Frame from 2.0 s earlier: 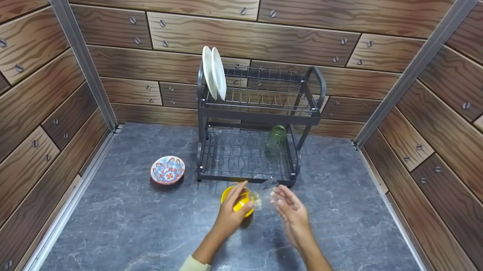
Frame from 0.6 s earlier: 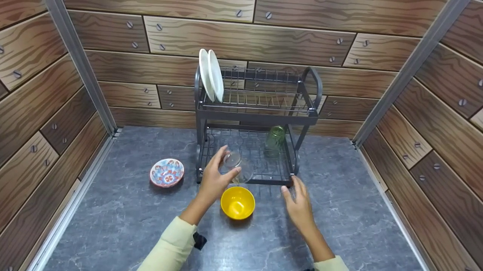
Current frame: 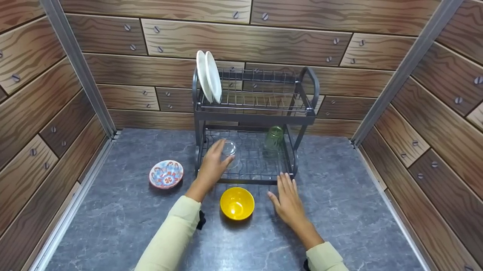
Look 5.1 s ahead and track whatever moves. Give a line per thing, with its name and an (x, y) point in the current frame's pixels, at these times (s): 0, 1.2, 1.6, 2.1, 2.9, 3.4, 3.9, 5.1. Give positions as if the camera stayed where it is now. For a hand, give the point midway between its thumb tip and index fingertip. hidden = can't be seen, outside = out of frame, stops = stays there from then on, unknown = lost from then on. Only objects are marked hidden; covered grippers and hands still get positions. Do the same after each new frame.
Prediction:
clear drinking glass: (229, 153) (218, 140) (222, 136) stops
left hand: (237, 151) (228, 141) (230, 136) (230, 133) (229, 132) (232, 136) (247, 175) (260, 213)

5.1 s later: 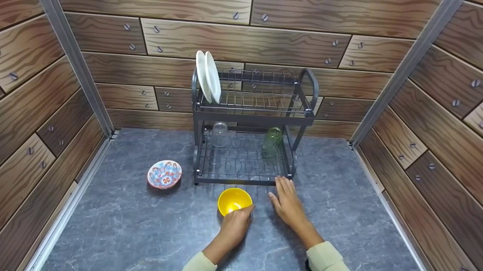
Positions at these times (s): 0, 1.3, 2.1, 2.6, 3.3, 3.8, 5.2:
yellow bowl: (235, 203) (232, 196) (260, 167) (272, 159) (282, 161) stops
left hand: (258, 213) (243, 187) (268, 162) (279, 153) (287, 154) stops

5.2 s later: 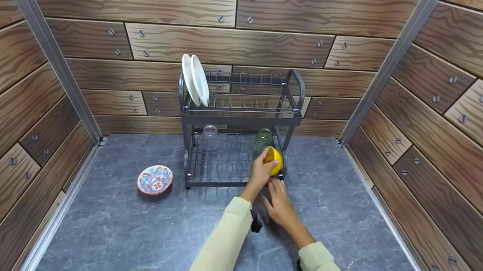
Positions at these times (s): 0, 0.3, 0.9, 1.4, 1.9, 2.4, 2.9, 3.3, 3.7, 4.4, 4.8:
blue and red patterned bowl: (155, 181) (155, 181) (155, 181) (155, 181) (155, 181) (155, 179) (154, 180) (157, 185) (158, 188) (159, 191) (167, 191)
left hand: (279, 156) (272, 157) (242, 168) (209, 181) (186, 182) (183, 187) (180, 188) (182, 194) (183, 199) (185, 196) (187, 193)

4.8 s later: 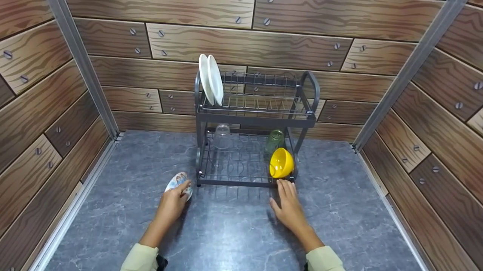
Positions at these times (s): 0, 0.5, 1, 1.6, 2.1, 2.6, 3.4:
blue and red patterned bowl: (179, 187) (198, 193) (209, 189) (227, 179) (240, 170) (252, 163) (268, 160)
left hand: (198, 190) (207, 188) (216, 184) (233, 174) (245, 164) (256, 157) (272, 154)

